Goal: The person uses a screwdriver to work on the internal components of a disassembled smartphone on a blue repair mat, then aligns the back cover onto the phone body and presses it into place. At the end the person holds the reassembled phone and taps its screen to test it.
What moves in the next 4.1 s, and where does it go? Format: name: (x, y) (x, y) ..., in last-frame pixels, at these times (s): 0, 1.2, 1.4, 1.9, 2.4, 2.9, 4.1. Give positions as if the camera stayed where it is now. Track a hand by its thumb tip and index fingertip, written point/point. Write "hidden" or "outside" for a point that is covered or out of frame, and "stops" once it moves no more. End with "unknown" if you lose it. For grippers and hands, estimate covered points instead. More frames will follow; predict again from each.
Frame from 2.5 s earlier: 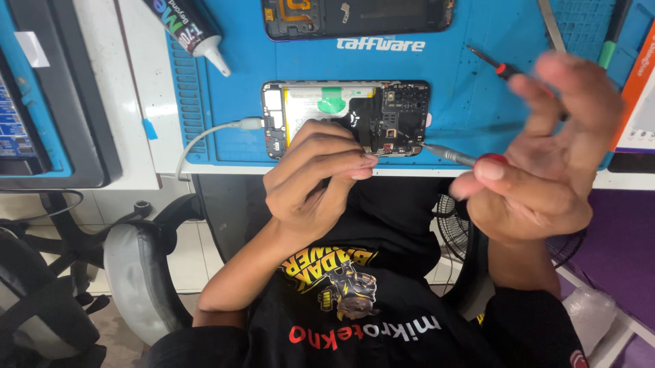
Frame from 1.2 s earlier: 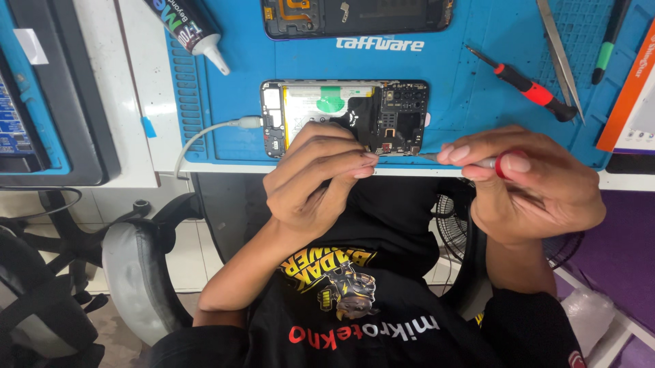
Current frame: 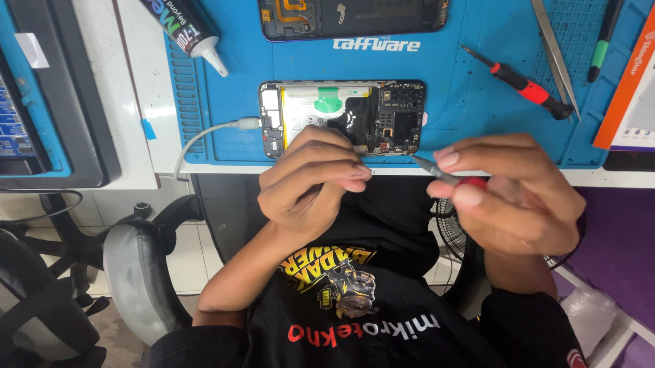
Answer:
silver screwdriver with red cap: (446, 175) (451, 168) (432, 163) (447, 174) (456, 159) (463, 159) (534, 120)
left hand: (365, 166)/(358, 166) (372, 183)/(367, 178) (374, 180)/(367, 177) (376, 179)/(369, 174) (376, 178)/(371, 173) (376, 176)/(372, 170) (390, 176)/(381, 167)
right hand: (433, 175)/(467, 178) (438, 173)/(478, 169) (456, 176)/(478, 167) (443, 192)/(460, 175) (473, 160)/(500, 147) (483, 169)/(513, 153) (524, 126)/(633, 62)

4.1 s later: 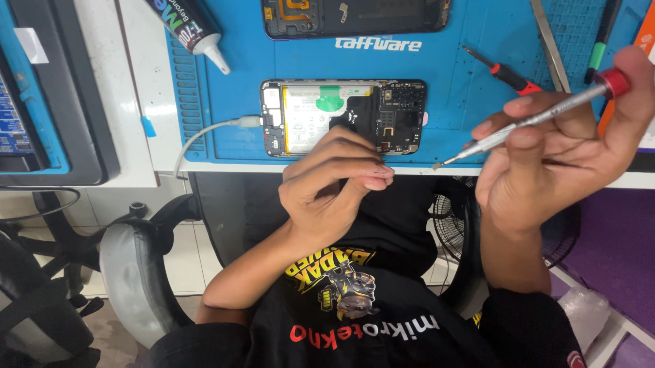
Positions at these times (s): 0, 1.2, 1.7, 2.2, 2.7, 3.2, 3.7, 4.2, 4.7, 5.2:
silver screwdriver with red cap: (532, 121) (468, 135) (510, 141) (497, 134) (500, 136) (498, 144) (443, 175) (456, 173) (456, 169) (447, 172)
left hand: (390, 175)/(382, 167) (424, 195)/(421, 186) (370, 168)/(362, 168) (374, 170)/(362, 167) (373, 171)/(362, 166) (372, 171)/(362, 164) (374, 170)/(362, 165) (374, 172)/(362, 166) (372, 164)/(364, 159) (376, 158)/(370, 149)
right hand: (523, 126)/(630, 64) (501, 113)/(495, 82) (498, 134)/(599, 111) (478, 131)/(573, 114) (483, 134)/(575, 116) (480, 138)/(579, 127) (438, 172)/(456, 174) (444, 187)/(480, 173) (447, 184)/(495, 165) (452, 180)/(501, 174)

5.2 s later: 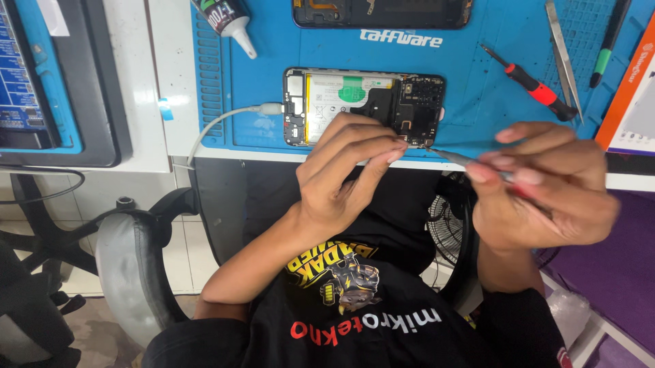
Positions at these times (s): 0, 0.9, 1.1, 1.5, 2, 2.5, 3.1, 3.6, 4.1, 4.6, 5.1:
silver screwdriver with red cap: (471, 164) (479, 146) (533, 143) (511, 158) (486, 188) (476, 186) (454, 145) (608, 118) (628, 110) (611, 101) (600, 82)
left hand: (398, 150)/(395, 139) (397, 148)/(396, 135) (396, 147)/(396, 138) (400, 150)/(401, 144) (400, 148)/(402, 144) (403, 155)/(407, 142) (376, 140)/(374, 132) (342, 60)/(347, 49) (367, 8)/outside outside (415, 37)/(425, 19)
right hand: (474, 172)/(525, 166) (479, 154)/(528, 127) (539, 141)/(627, 119) (525, 156)/(617, 145) (483, 175)/(559, 189) (438, 172)/(515, 187) (431, 145)/(495, 118) (577, 121)/outside (599, 123)/outside (591, 107)/outside (585, 89)/outside

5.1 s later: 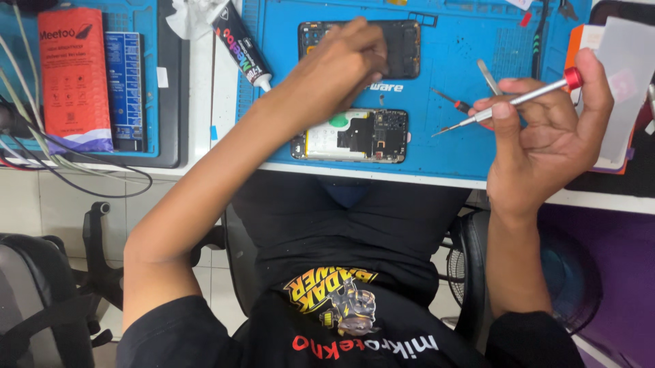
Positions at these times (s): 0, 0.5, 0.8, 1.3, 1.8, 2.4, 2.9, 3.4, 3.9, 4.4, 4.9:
silver screwdriver with red cap: (512, 103) (521, 99) (522, 98) (460, 102) (430, 123) (458, 132) (472, 137) (491, 146) (490, 166) (493, 182) (504, 195)
purple phone back cover: (360, 49) (359, 50) (349, 45) (341, 110) (353, 119) (378, 102) (403, 123) (437, 150) (443, 164) (443, 163) (451, 174)
left hand: (376, 82)/(379, 70) (314, 87)/outside (323, 90)/outside (360, 63)/(380, 26) (368, 85)/(387, 44) (309, 97)/(315, 85) (312, 147)/(308, 114) (337, 181)/(329, 151) (353, 182)/(332, 163) (341, 169)/(330, 156) (324, 165)/(332, 157)
right hand: (502, 109)/(580, 68) (512, 106)/(588, 66) (516, 101)/(595, 63) (471, 99)/(465, 78) (436, 94)/(428, 99) (462, 96)/(453, 106) (483, 121)/(474, 124) (497, 125)/(494, 127) (501, 141)/(492, 144) (523, 169)/(499, 161) (538, 188)/(508, 178)

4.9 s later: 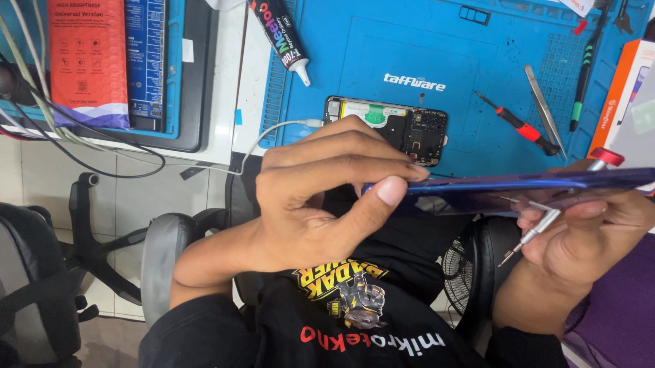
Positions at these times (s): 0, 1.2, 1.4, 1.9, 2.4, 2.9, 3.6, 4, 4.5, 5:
silver screwdriver with red cap: (551, 215) (533, 206) (537, 203) (545, 205) (545, 206) (527, 197) (544, 174) (596, 167) (620, 170) (599, 120)
purple phone back cover: (509, 192) (490, 179) (499, 166) (505, 146) (497, 158) (478, 143) (467, 208) (519, 225) (536, 227) (539, 214)
white charging cable: (273, 128) (273, 128) (273, 128) (273, 128) (273, 128) (273, 128) (273, 128) (273, 128) (300, 197) (326, 263)
left hand: (400, 180)/(412, 173) (423, 168)/(419, 157) (389, 154)/(422, 141) (390, 155)/(401, 93) (381, 139)/(389, 107) (378, 108)/(378, 96) (400, 244)/(404, 218) (370, 162)/(390, 88) (373, 156)/(377, 112) (377, 154)/(364, 123)
right hand: (594, 213)/(554, 197) (567, 204)/(537, 196) (579, 180)/(551, 194) (591, 171)/(561, 188) (587, 176)/(562, 194) (557, 170)/(537, 176) (518, 235)/(525, 176) (587, 245)/(572, 174) (605, 243)/(588, 175) (594, 190)/(573, 126)

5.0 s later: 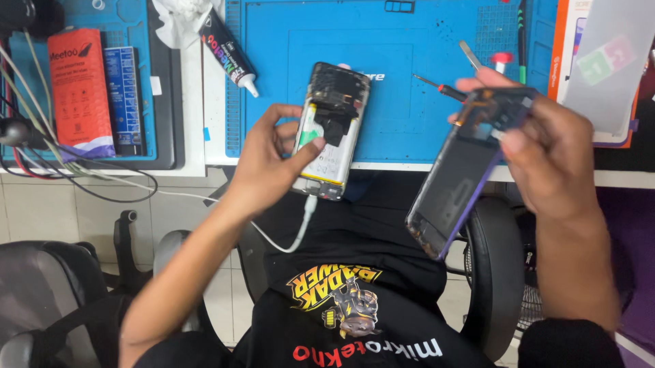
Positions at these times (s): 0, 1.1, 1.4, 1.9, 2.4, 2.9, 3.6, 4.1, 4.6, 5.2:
silver screwdriver with red cap: (499, 67) (348, 42) (340, 39) (292, 29) (335, 46) (378, 62) (373, 143) (371, 106) (344, 42) (327, 56)
purple phone back cover: (469, 172) (352, 90) (351, 89) (365, 87) (376, 73) (346, 82) (314, 105) (311, 98) (309, 103) (296, 109)
opened smartphone body: (331, 131) (310, 113) (316, 109) (330, 112) stops
white charging cable: (287, 250) (310, 219) (320, 206) stops
left hand: (321, 143)/(308, 116) (325, 184)/(273, 102) (334, 183)/(277, 89) (300, 122)/(267, 57) (294, 31)/(290, 5) (267, 66)/(264, 37) (284, 122)/(310, 49) (301, 111)/(311, 59) (321, 169)/(305, 57) (320, 175)/(286, 61)
right hand: (505, 136)/(488, 80) (333, 55)/(325, 37) (322, 57)/(325, 41) (333, 34)/(312, 48) (354, 36)/(360, 37) (379, 70)/(373, 59) (341, 161)/(355, 130) (349, 137)/(353, 97) (337, 75)/(325, 46) (322, 71)/(308, 51)

